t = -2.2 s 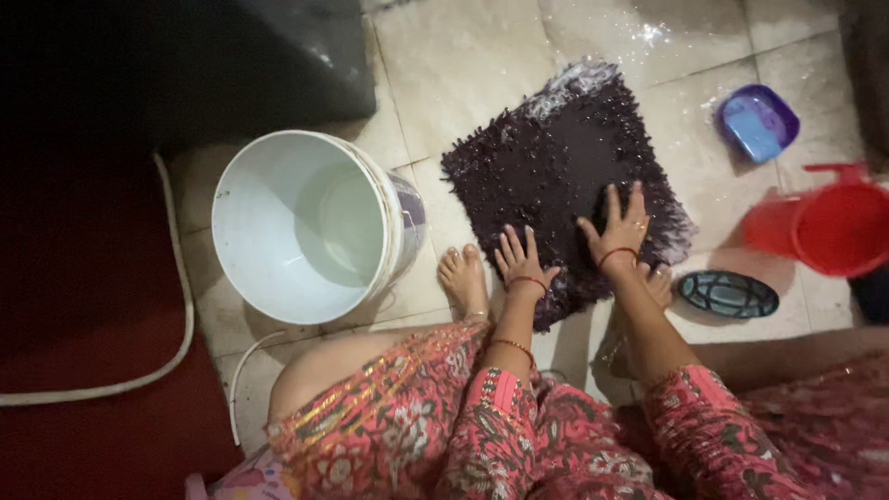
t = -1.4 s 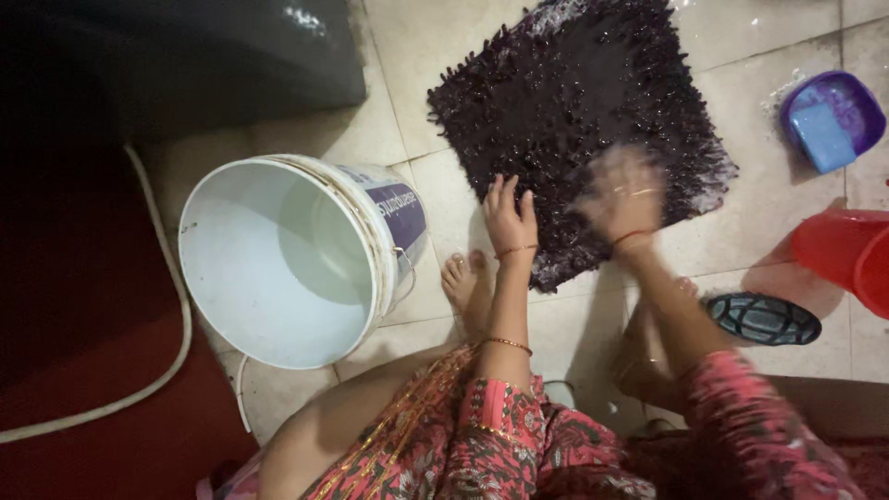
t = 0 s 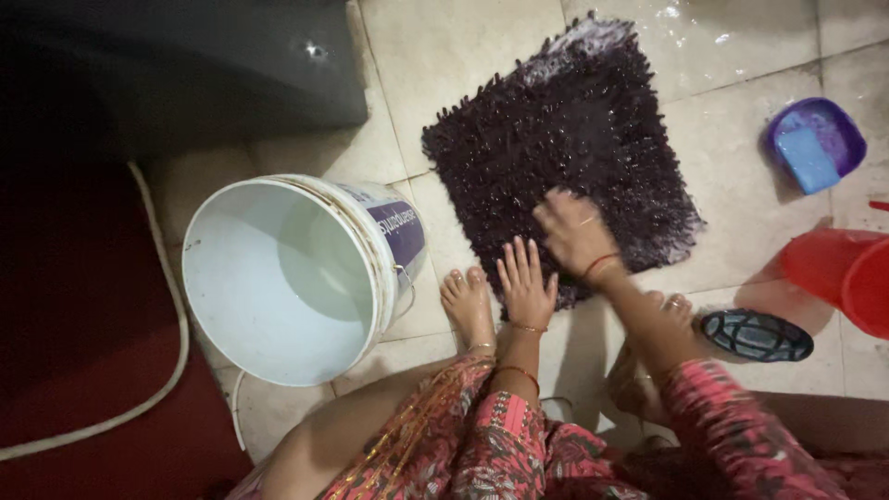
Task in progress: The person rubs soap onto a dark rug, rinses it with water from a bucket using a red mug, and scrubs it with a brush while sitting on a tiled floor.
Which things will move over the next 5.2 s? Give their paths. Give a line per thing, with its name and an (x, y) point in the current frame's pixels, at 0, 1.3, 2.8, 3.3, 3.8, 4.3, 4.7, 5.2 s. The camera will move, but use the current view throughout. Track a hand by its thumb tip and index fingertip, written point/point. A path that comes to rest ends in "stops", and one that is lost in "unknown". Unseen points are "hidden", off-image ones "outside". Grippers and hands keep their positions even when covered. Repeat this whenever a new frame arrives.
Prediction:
dark purple shaggy rug: (560, 160) (560, 160) (560, 160) (560, 160) (560, 160) (569, 246) (557, 258) (536, 290)
left hand: (554, 278)/(528, 242) (567, 309)/(520, 246) (568, 306)/(522, 240) (567, 302)/(522, 236) (562, 307)/(526, 238) (571, 285)/(552, 256) (591, 317)/(565, 268) (596, 307)/(579, 277)
right hand: (549, 236)/(547, 202) (539, 241)/(539, 200) (535, 164)/(573, 118) (602, 167)/(639, 129) (601, 254)/(659, 212) (659, 270)/(698, 268) (618, 256)/(648, 248) (594, 293)/(599, 280)

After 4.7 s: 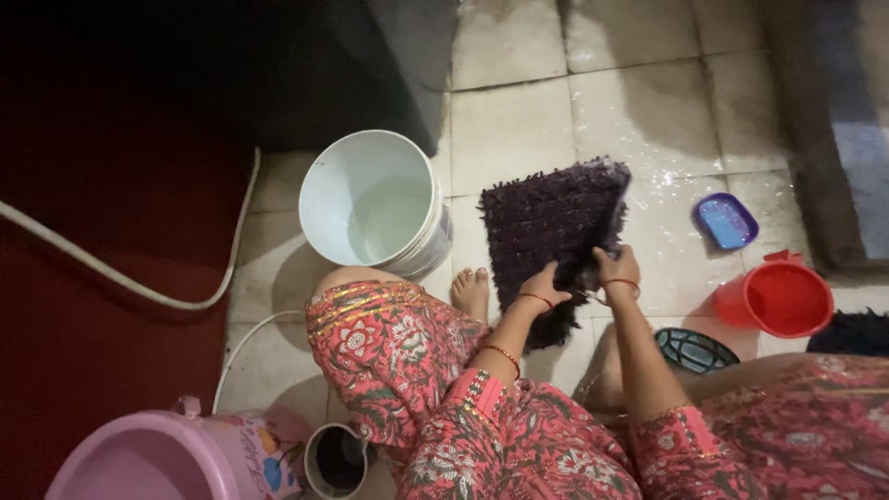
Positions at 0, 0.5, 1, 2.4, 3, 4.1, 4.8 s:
dark purple shaggy rug: (553, 239) (539, 236) (539, 229) (598, 223) (621, 207) (593, 156) (570, 234)
left hand: (572, 296)/(555, 263) (577, 263)/(567, 243) (542, 247)/(531, 245) (524, 177)/(516, 185) (530, 167)/(518, 175) (529, 176)/(521, 174) (508, 294)/(496, 283)
right hand: (593, 248)/(613, 251) (577, 238)/(580, 243) (583, 262)/(576, 260) (702, 202)/(709, 188) (746, 204)/(741, 179) (685, 171)/(682, 157) (627, 288)/(631, 283)

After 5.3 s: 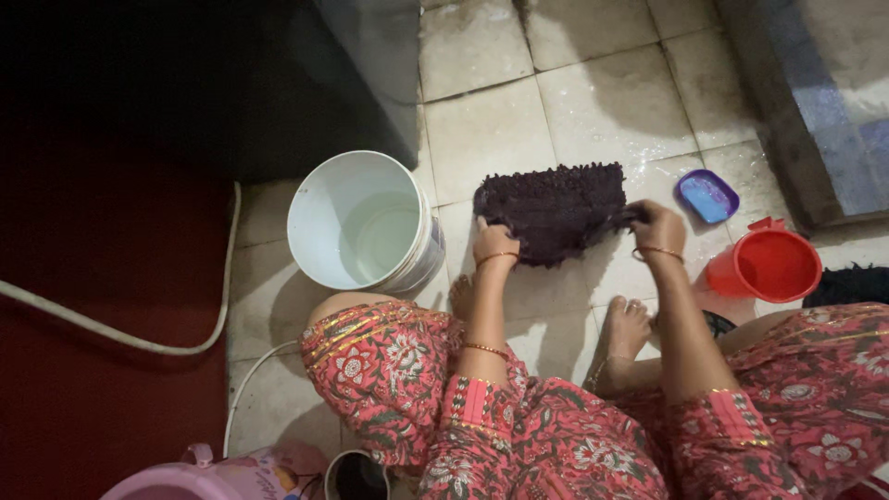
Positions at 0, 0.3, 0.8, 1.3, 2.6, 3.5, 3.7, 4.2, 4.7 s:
dark purple shaggy rug: (556, 211) (580, 207) (589, 223) (554, 179) (564, 235) stops
red plastic mug: (768, 264) (768, 264) (768, 264) (768, 264) (716, 212) (380, 203) (400, 231) (416, 232) (394, 190)
left hand: (515, 239)/(509, 234) (524, 206)/(507, 204) (522, 186)/(510, 194) (508, 230)/(498, 234) (428, 218)/(456, 212) (473, 227)/(476, 213) (482, 230)/(484, 213) (493, 225)/(491, 217) (500, 233)/(495, 223)
right hand: (632, 221)/(629, 210) (674, 184)/(670, 166) (669, 144)/(671, 126) (622, 209)/(620, 198) (721, 217)/(722, 212) (402, 203)/(408, 200) (406, 226)/(415, 219) (413, 234)/(420, 228) (412, 230)/(413, 225)

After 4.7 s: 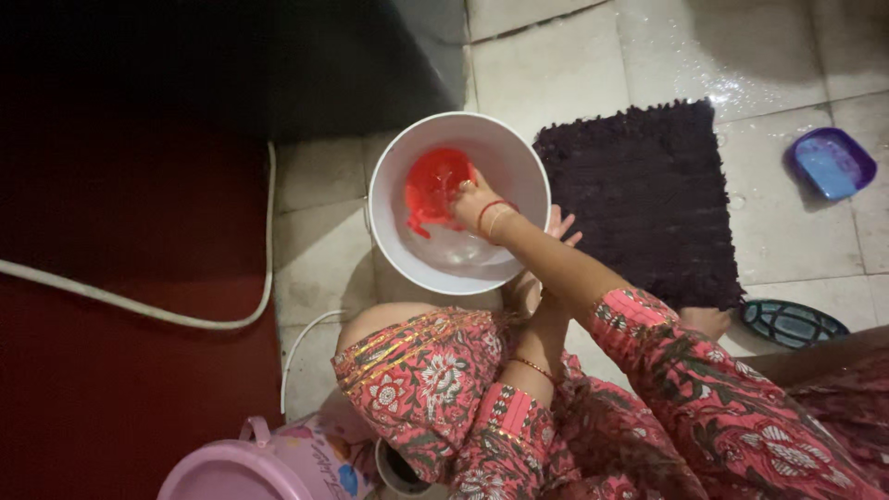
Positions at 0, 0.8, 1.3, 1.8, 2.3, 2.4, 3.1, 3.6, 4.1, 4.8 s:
red plastic mug: (439, 189) (579, 215) (666, 332) (652, 261) (718, 275) (708, 291) (719, 238) (852, 261) (830, 249) (830, 249)
left hand: (557, 223)/(550, 206) (499, 220)/(515, 207) (606, 251)/(618, 249) (567, 242)/(566, 237) (566, 253)/(563, 251) (569, 257)/(565, 255) (547, 272)/(538, 266) (576, 278)/(570, 272) (594, 268)/(572, 234) (589, 245)/(569, 218)
right hand: (456, 220)/(458, 213) (587, 247)/(594, 236) (674, 348)/(668, 338) (654, 268)/(649, 265) (706, 272)/(713, 273) (696, 289)/(702, 289) (709, 244)/(713, 239) (789, 260)/(817, 251) (636, 245)/(671, 213) (586, 240)/(598, 210)

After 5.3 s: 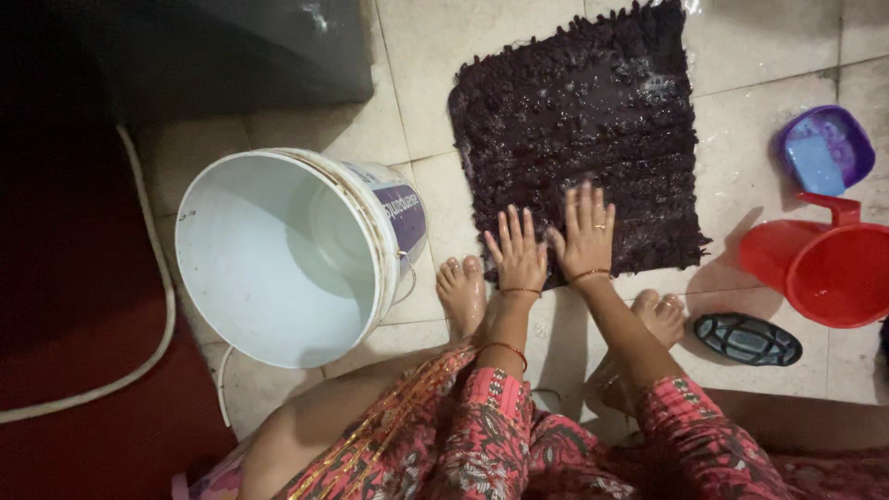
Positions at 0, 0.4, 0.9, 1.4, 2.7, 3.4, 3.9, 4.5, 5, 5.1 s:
left hand: (544, 242)/(524, 211) (545, 245)/(525, 211) (545, 250)/(511, 215) (548, 269)/(514, 227) (555, 321)/(517, 258) stops
right hand: (561, 222)/(588, 184) (568, 222)/(598, 187) (563, 235)/(592, 186) (562, 240)/(590, 189) (566, 292)/(594, 232) (541, 261)/(548, 220) (532, 235)/(554, 191) (481, 232)/(488, 185) (537, 181)/(573, 138) (490, 216)/(505, 168)

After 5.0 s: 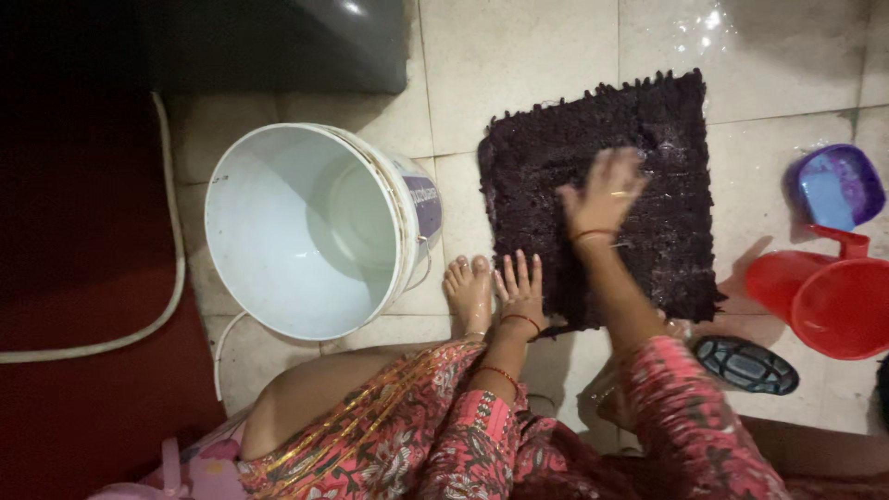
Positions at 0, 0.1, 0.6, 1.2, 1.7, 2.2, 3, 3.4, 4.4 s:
red plastic mug: (828, 301) (828, 301) (828, 301) (828, 301) (828, 301) (828, 301) (626, 233) (608, 310) (607, 368)
left hand: (564, 322)/(532, 255) (564, 321)/(532, 255) (564, 319)/(533, 251) (564, 316)/(533, 249) (565, 317)/(541, 252) (584, 299)/(566, 268) (544, 299)/(524, 277) (531, 296)/(535, 279) (578, 284)/(587, 285)
right hand: (560, 187)/(600, 149) (510, 217)/(530, 171) (540, 177)/(577, 136) (611, 172)/(658, 139) (572, 303)/(592, 252) (740, 288)/(847, 307) (624, 283)/(623, 275) (596, 357)/(599, 349) (587, 416)/(593, 403)

